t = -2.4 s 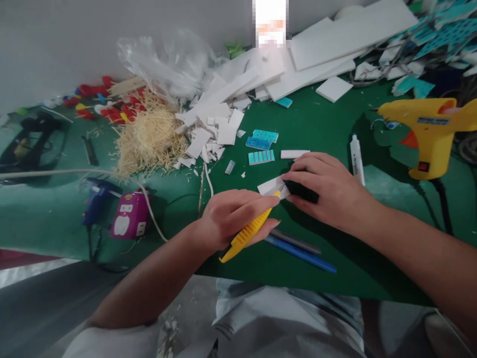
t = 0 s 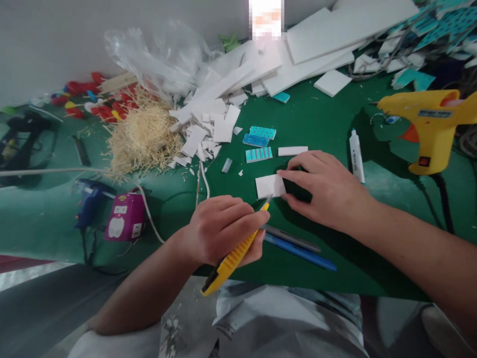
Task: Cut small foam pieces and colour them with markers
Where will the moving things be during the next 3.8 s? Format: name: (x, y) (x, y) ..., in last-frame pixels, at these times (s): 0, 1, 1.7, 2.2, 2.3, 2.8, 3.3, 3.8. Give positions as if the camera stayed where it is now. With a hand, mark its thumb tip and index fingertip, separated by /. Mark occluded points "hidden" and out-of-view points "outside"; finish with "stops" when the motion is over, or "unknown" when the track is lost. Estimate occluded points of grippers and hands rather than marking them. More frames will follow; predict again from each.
yellow utility knife: (236, 251) (230, 234) (247, 222) (248, 221) (248, 221) (251, 221) (247, 222) (252, 222)
small white foam piece: (270, 186) (283, 191) stops
left hand: (257, 225)/(270, 224) (257, 214)/(268, 206) (274, 212)/(275, 198) (274, 211)/(276, 196) (275, 212)/(276, 196) (276, 212)/(279, 197) (272, 208)/(277, 196) (275, 211)/(281, 199)
right hand: (286, 189)/(275, 178) (284, 203)/(278, 163) (288, 198)/(279, 165) (288, 195)/(286, 179) stops

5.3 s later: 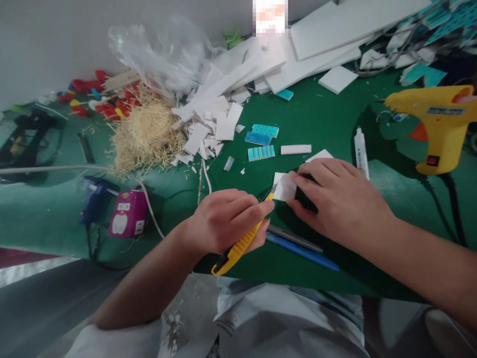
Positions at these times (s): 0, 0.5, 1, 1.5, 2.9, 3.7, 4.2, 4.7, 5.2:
yellow utility knife: (242, 240) (232, 231) (238, 194) (242, 172) stops
small white foam piece: (285, 187) (284, 187) (287, 187) (290, 190) (296, 206) (287, 199) (304, 166) (295, 184) (287, 187)
left hand: (263, 215)/(274, 213) (252, 207)/(257, 200) (234, 184)/(250, 175) (274, 194)/(271, 182) (268, 204)/(285, 204) (274, 197)/(274, 205) (252, 187)/(239, 164) (271, 193)/(276, 183) (261, 189)/(273, 186)
right hand: (292, 194)/(288, 180) (292, 193)/(288, 179) (298, 190)/(277, 170) (305, 188)/(277, 176) (289, 199)/(272, 173) (277, 198)/(292, 211) (312, 168)/(303, 171) (299, 189)/(289, 187) (295, 198)/(274, 175)

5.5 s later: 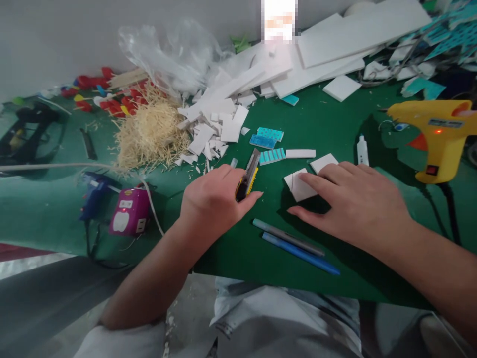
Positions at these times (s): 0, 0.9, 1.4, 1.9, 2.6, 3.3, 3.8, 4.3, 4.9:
yellow utility knife: (248, 181) (268, 201) (272, 202) (271, 202) (270, 201) (240, 175) (267, 176) (250, 163) (240, 159)
small white foam piece: (300, 185) (292, 186) (292, 186) (292, 186) (290, 186) (291, 187) (296, 184) (291, 187) (288, 191)
left hand: (253, 189)/(243, 183) (259, 207)/(277, 182) (260, 213)/(278, 187) (259, 214)/(283, 183) (241, 227)/(268, 197) (247, 187)/(243, 182) (275, 190)/(273, 179) (245, 163)/(250, 162) (235, 166)/(247, 144)
right hand: (293, 199)/(302, 179) (301, 194)/(295, 180) (300, 195)/(294, 181) (295, 196)/(292, 184) (295, 195)/(292, 184) (297, 194)/(288, 161) (307, 193)/(302, 149) (298, 196)/(290, 161) (299, 193)/(299, 182)

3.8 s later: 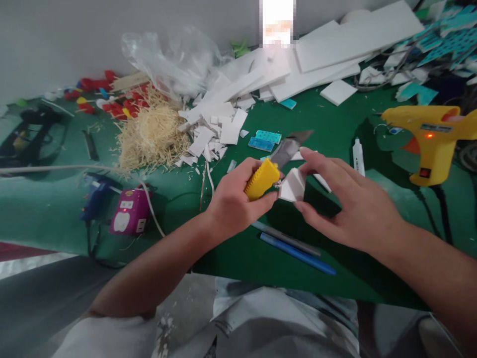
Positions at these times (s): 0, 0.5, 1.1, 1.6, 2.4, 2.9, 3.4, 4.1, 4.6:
yellow utility knife: (263, 178) (247, 166) (238, 162) (261, 189) (285, 197) stops
left hand: (272, 192)/(270, 181) (243, 165)/(248, 164) (233, 168)/(245, 147) (249, 203)/(269, 180) (266, 217)/(283, 194) (265, 216)/(281, 194) (263, 217)/(280, 195) (263, 217)/(283, 196) (259, 218)/(283, 196)
right hand: (303, 195)/(296, 153) (294, 198)/(286, 164) (296, 194)/(295, 184) (297, 193)/(297, 175) (298, 190)/(287, 171) (295, 191)/(281, 169) (291, 194)/(281, 169) (293, 194)/(278, 174) (295, 194)/(276, 173)

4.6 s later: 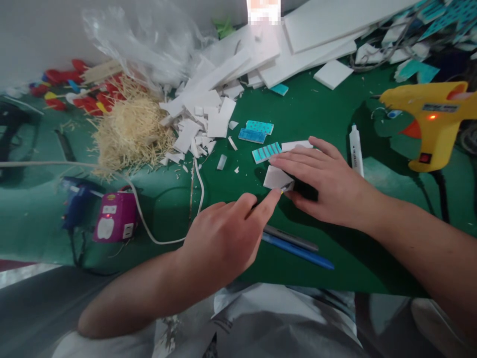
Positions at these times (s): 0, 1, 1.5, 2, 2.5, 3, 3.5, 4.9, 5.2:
yellow utility knife: (280, 193) (265, 206) (259, 210) (246, 215) (222, 174) (216, 180) stops
small white foam piece: (278, 179) (277, 179) (278, 179) (278, 180) (281, 180) (284, 177) (292, 185) (299, 215) (302, 221)
left hand: (253, 216)/(277, 191) (248, 214)/(283, 190) (245, 215)/(278, 193) (235, 221)/(266, 199) (207, 199)/(224, 173) (271, 186)/(267, 157) (308, 190)/(290, 178) (304, 217)/(292, 215) (309, 223)/(293, 219)
right hand: (290, 188)/(269, 167) (291, 187)/(272, 182) (291, 187)/(272, 183) (288, 187)/(273, 184) (292, 186)/(273, 177) (298, 179)/(274, 160) (302, 177)/(297, 150) (301, 217)/(306, 216) (303, 222)/(309, 218)

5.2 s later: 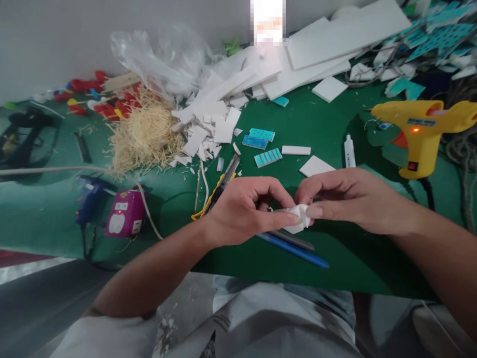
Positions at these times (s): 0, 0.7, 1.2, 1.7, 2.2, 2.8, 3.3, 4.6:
yellow utility knife: (219, 186) (219, 186) (219, 186) (219, 186) (223, 188) (216, 195) (257, 213) (263, 190)
small white foam piece: (297, 218) (290, 206) (285, 198) (287, 193) (284, 198) stops
left hand: (303, 220)/(289, 216) (294, 206)/(280, 208) (288, 188)/(279, 171) (276, 186)/(282, 170) (219, 198)/(213, 196) (209, 204)/(218, 186) (254, 214)/(258, 203) (257, 170)/(260, 155)
right hand: (297, 217)/(303, 216) (289, 200)/(296, 204) (293, 191)/(298, 190) (300, 184)/(289, 182) (298, 199)/(279, 195) (295, 193)/(279, 193) (298, 192)/(279, 194) (299, 195)/(277, 196)

